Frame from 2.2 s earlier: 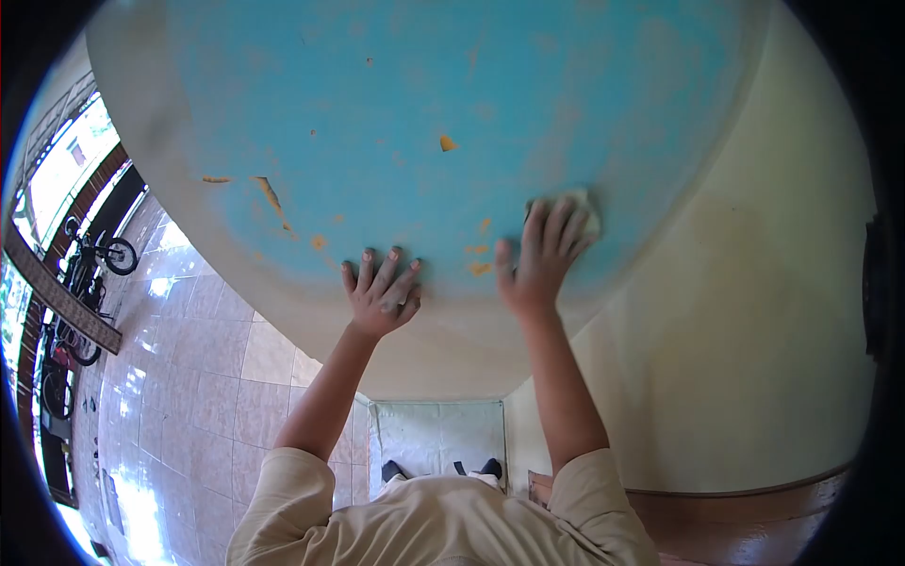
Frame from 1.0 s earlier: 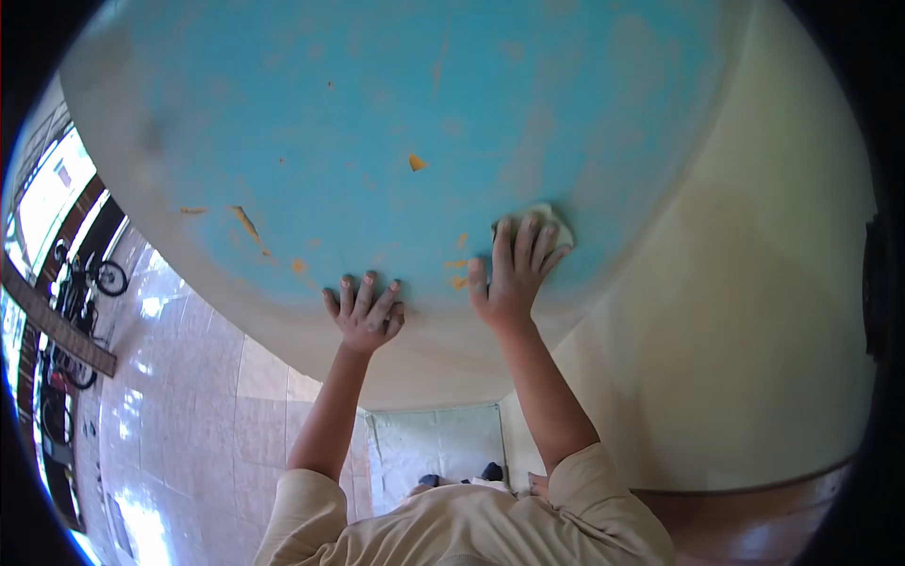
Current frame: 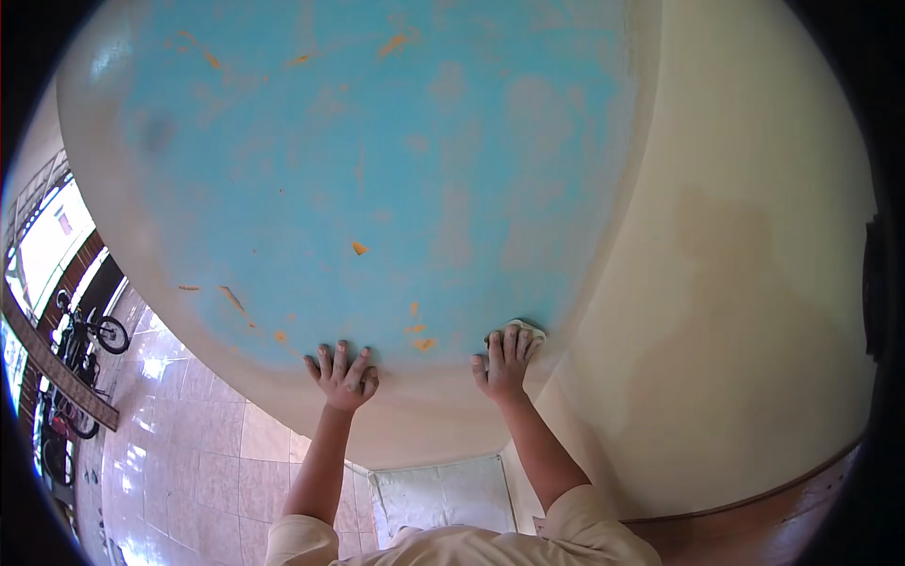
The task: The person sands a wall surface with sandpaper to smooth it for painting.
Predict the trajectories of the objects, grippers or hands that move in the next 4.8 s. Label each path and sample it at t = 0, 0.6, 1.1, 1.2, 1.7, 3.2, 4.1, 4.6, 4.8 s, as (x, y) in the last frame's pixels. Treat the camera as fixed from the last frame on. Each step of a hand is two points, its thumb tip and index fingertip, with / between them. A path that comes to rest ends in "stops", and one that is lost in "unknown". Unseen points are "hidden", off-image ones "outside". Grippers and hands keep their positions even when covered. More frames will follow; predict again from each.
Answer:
folded piece of sandpaper: (520, 334) (558, 221) (423, 130) (465, 81) outside outside outside outside outside
left hand: (365, 367)/(365, 345) (365, 360)/(357, 335) (257, 71)/(240, 17) (256, 74)/(237, 20) (257, 81)/(239, 26) (269, 40)/outside (194, 46)/outside (189, 47)/(167, 5) (186, 47)/(168, 4)
right hand: (473, 358)/(489, 331) (484, 261)/(515, 212) (377, 211)/(369, 140) (412, 156)/(412, 84) (419, 50)/outside (520, 15)/outside outside unknown

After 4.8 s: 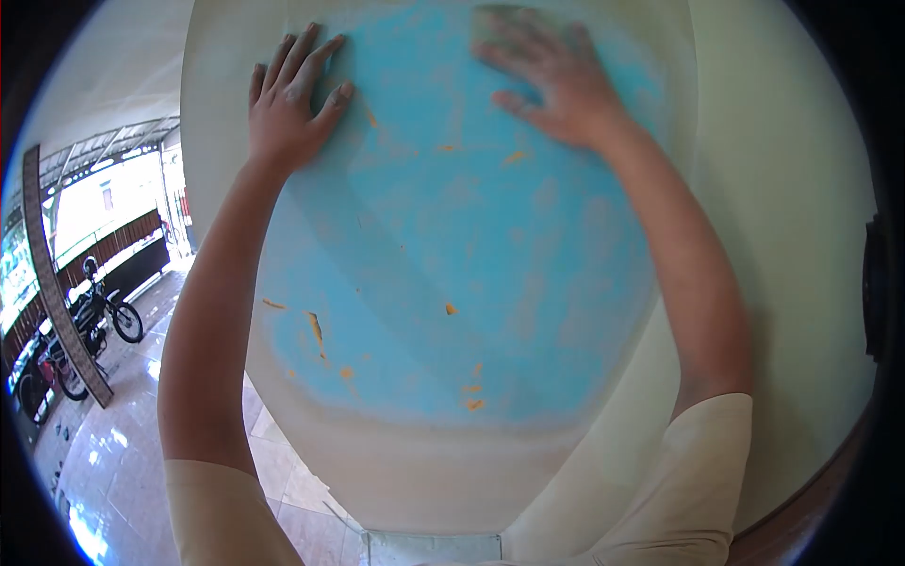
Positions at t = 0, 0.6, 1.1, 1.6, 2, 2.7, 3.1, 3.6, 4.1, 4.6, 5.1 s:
folded piece of sandpaper: (509, 28) (634, 25) (550, 8) (445, 7) hidden hidden hidden hidden hidden (606, 308) (626, 236)
left hand: (348, 83)/(339, 35) (366, 41)/outside (369, 16)/outside outside outside outside outside unknown
right hand: (501, 95)/(488, 44) (589, 36)/(605, 10) (560, 38)/outside (449, 25)/outside outside (477, 26)/outside (607, 66)/(637, 32) outside (611, 37)/(641, 10) (563, 326)/(589, 296) (580, 275)/(608, 240)

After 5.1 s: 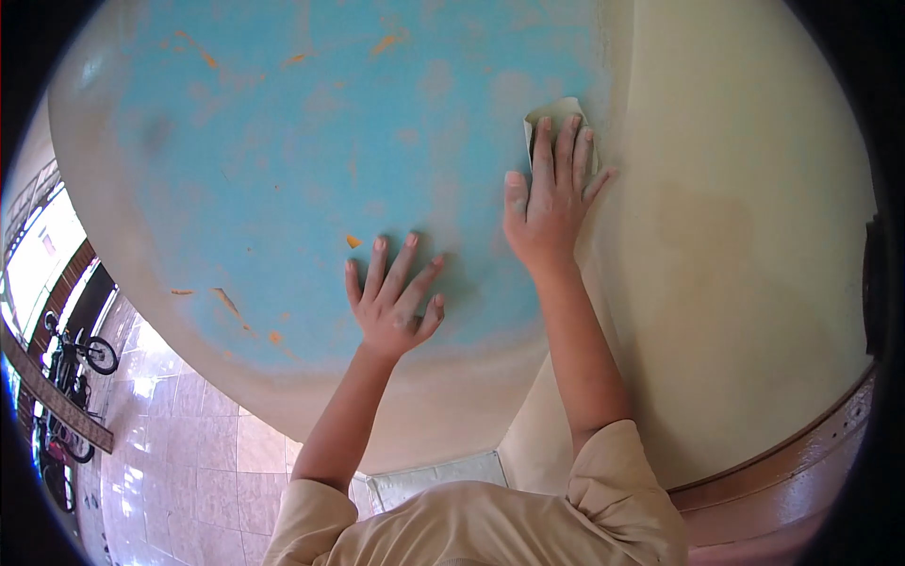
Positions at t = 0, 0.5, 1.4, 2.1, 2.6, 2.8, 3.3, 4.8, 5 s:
folded piece of sandpaper: (559, 132) (545, 273) (513, 250) (453, 192) (464, 203) (437, 2) (382, 153) hidden hidden
left hand: (436, 292)/(435, 258) (435, 327)/(438, 301) (436, 334)/(437, 299) (369, 247)/(363, 193) (426, 307)/(443, 255) (420, 207)/(431, 133) (473, 235)/(490, 162) outside (301, 3)/outside
right hand: (507, 184)/(537, 138) (489, 291)/(525, 259) (459, 283)/(485, 243) (410, 253)/(419, 200) (445, 242)/(429, 198) (409, 63)/outside (418, 191)/(388, 154) (492, 88)/(479, 79) (487, 97)/(477, 86)

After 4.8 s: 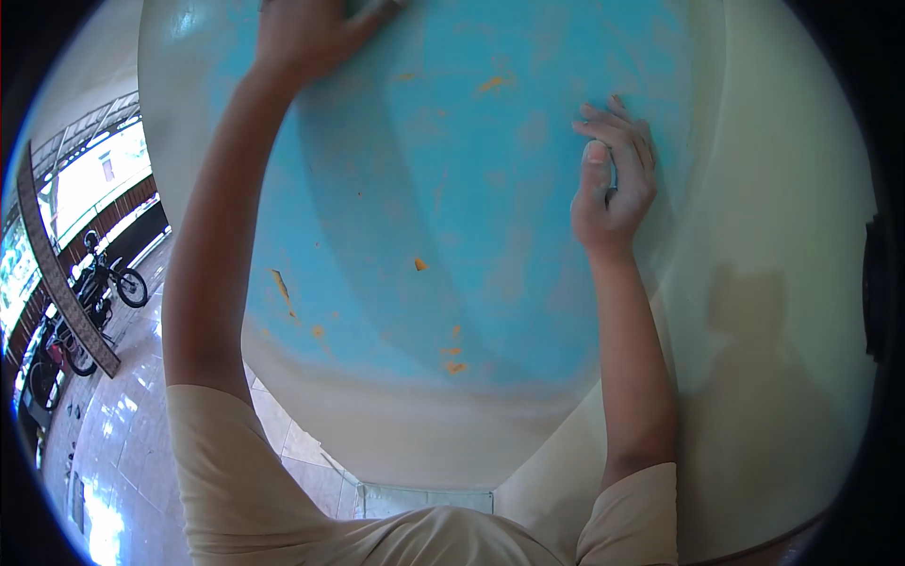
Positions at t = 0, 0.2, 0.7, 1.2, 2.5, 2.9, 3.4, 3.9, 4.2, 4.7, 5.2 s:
left hand: (408, 4)/outside (425, 14)/outside outside outside outside outside outside outside (667, 15)/outside outside (495, 14)/outside
right hand: (590, 141)/(578, 129) (584, 148)/(575, 135) (585, 163)/(577, 146) (563, 154)/(569, 128) outside outside (646, 5)/outside (598, 221)/(630, 183) (586, 258)/(615, 223) (588, 257)/(618, 222) (592, 258)/(626, 221)

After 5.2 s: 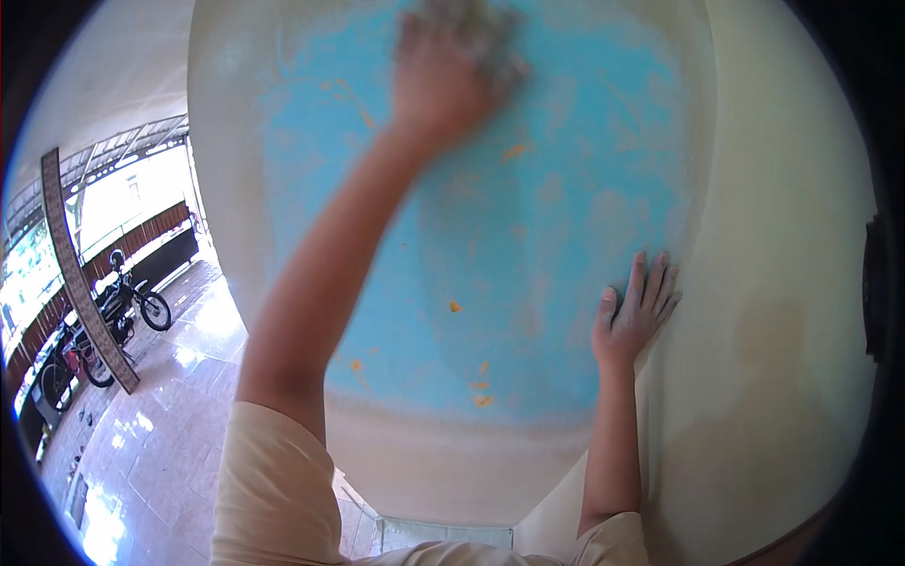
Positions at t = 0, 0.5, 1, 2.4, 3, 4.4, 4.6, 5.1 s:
folded piece of sandpaper: (464, 25) (453, 115) (442, 189) (409, 394) (398, 358) (463, 290) (508, 359) (523, 338)
left hand: (520, 76)/(515, 20) (497, 180)/(501, 122) (472, 245)/(481, 193) (441, 397)/(420, 367) (424, 367)/(416, 337) (492, 326)/(472, 283) (507, 383)/(524, 362) (469, 358)/(482, 357)
right hand: (610, 288)/(639, 253) (607, 316)/(634, 281) (595, 342)/(621, 310) (555, 395)/(577, 368) (535, 398)/(556, 370) (522, 413)/(546, 388) (533, 412)/(563, 380) (487, 382)/(485, 345)

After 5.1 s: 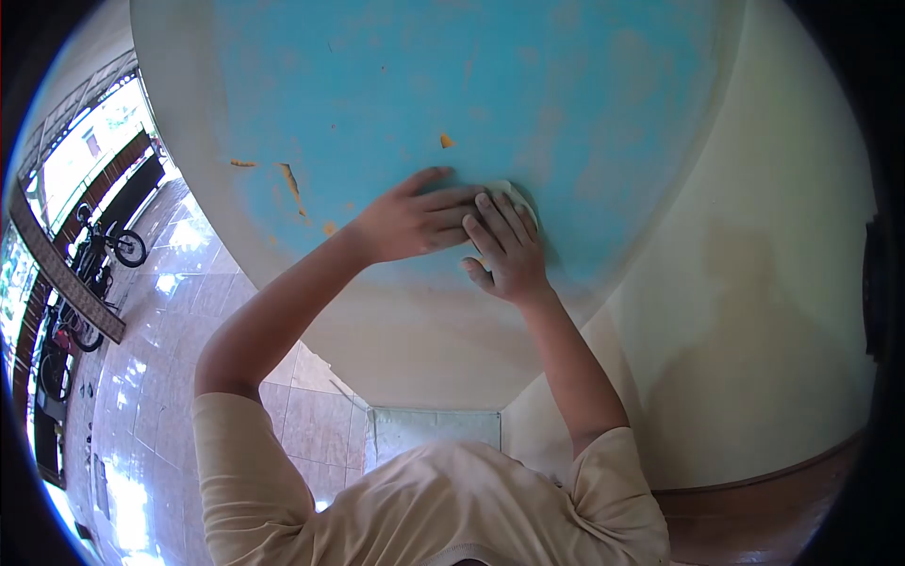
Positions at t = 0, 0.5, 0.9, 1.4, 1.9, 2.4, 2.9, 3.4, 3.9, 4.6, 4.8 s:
folded piece of sandpaper: (509, 207) (541, 258) (556, 231) (604, 235) (633, 193) (643, 127) hidden hidden hidden outside hidden
left hand: (448, 229)/(463, 228) (416, 257)/(409, 224) (414, 268)/(409, 239) (409, 270)/(405, 243) (409, 273)/(405, 247) (398, 238)/(386, 201) unknown
right hand: (469, 255)/(467, 213) (486, 269)/(514, 241) (486, 257)/(513, 228) (540, 254)/(569, 229) (576, 217)/(607, 189) (564, 151)/(612, 111) unknown

